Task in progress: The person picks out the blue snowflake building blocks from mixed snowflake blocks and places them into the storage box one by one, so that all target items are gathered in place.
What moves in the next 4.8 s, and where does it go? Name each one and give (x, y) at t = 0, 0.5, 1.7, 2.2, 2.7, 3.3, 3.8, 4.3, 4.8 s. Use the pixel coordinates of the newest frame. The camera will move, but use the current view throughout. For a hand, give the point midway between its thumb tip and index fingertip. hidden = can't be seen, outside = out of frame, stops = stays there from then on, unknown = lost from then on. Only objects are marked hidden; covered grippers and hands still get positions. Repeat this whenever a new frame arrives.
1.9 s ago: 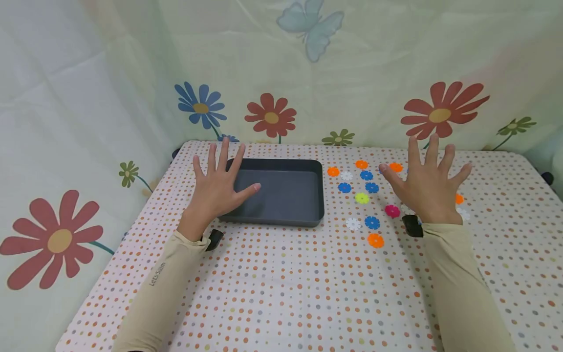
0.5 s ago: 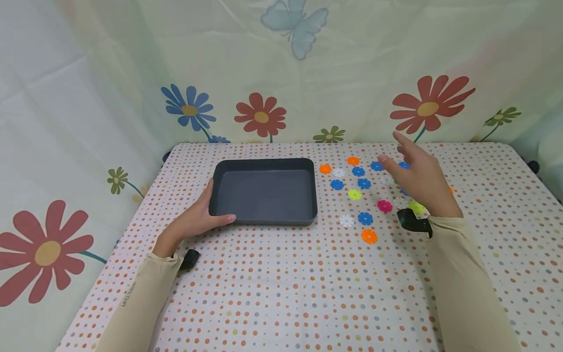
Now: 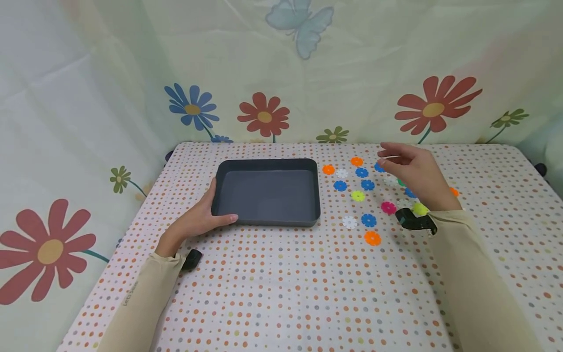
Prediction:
blue snowflake block: (340, 186) (340, 186) (339, 185) (345, 184) (342, 177) (319, 168) (294, 166) (277, 169) (261, 168)
right hand: (390, 151) (369, 166) (352, 186) (359, 183) (356, 172) (334, 163) (308, 161) (290, 163) (275, 164)

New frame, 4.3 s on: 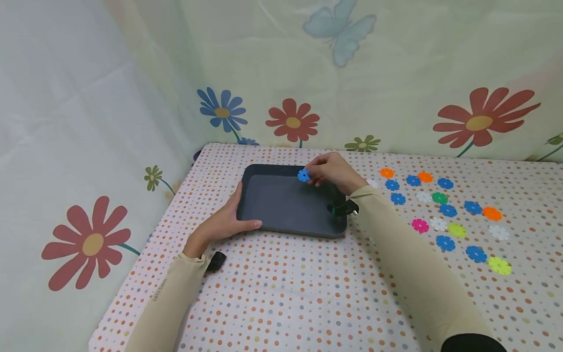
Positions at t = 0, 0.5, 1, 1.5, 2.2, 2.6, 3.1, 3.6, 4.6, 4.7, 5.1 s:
blue snowflake block: (304, 176) (287, 174) (268, 172) (260, 179) stops
right hand: (317, 171) (302, 170) (284, 169) (276, 175) (275, 177) (276, 179) (275, 178) (272, 169) (317, 175) (323, 176) (350, 178)

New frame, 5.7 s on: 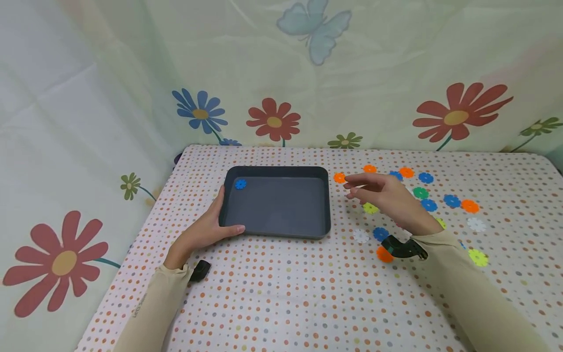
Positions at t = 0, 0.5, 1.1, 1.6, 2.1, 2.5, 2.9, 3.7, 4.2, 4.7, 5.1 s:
blue snowflake block: (381, 235) (381, 235) (381, 235) (380, 233) (381, 232) (381, 231) (381, 230) (370, 217) (359, 210) (350, 207) (340, 205)
right hand: (358, 185) (374, 198) (391, 219) (392, 232) (393, 234) (393, 232) (394, 228) (384, 212) (373, 205) (363, 203) (354, 199)

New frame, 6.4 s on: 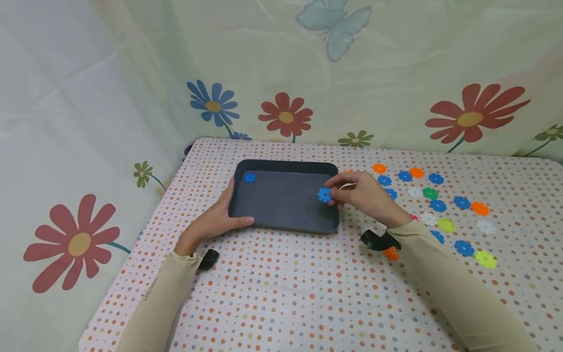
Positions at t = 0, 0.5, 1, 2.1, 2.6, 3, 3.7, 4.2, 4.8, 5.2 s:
blue snowflake block: (325, 195) (314, 194) (300, 193) (269, 188) (258, 186) (252, 184) (247, 186) (246, 190) stops
right hand: (339, 191) (328, 191) (314, 191) (284, 184) (272, 183) (266, 181) (262, 183) (259, 186) stops

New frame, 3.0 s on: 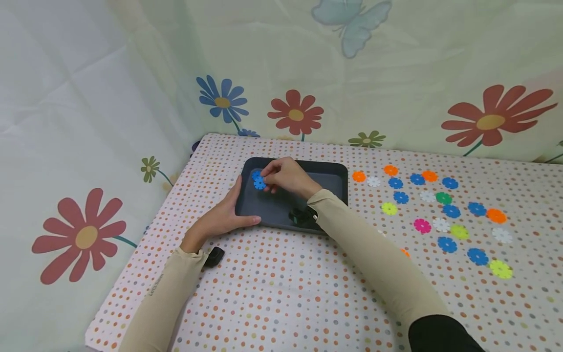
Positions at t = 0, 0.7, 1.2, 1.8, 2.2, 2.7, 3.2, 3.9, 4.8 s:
blue snowflake block: (259, 183) (255, 185) (253, 189) stops
right hand: (274, 180) (269, 182) (266, 185) (267, 186) (267, 188) (267, 190) (270, 184) (280, 183) (301, 178)

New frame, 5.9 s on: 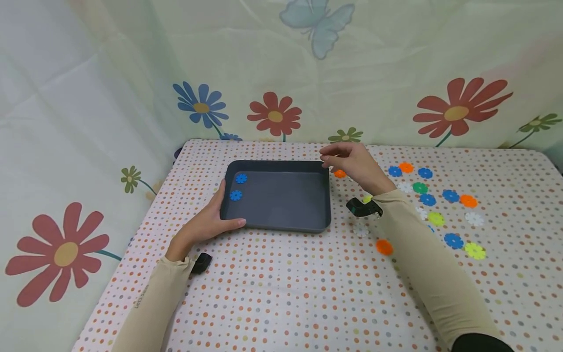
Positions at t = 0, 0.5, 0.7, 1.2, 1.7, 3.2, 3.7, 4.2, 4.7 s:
blue snowflake block: (374, 177) (374, 177) (374, 177) (374, 177) (374, 177) (371, 172) (355, 169) (338, 169) (319, 170)
right hand: (333, 156) (352, 155) (361, 159) (373, 165) (384, 173) (387, 167) (369, 163) (352, 163) (334, 166)

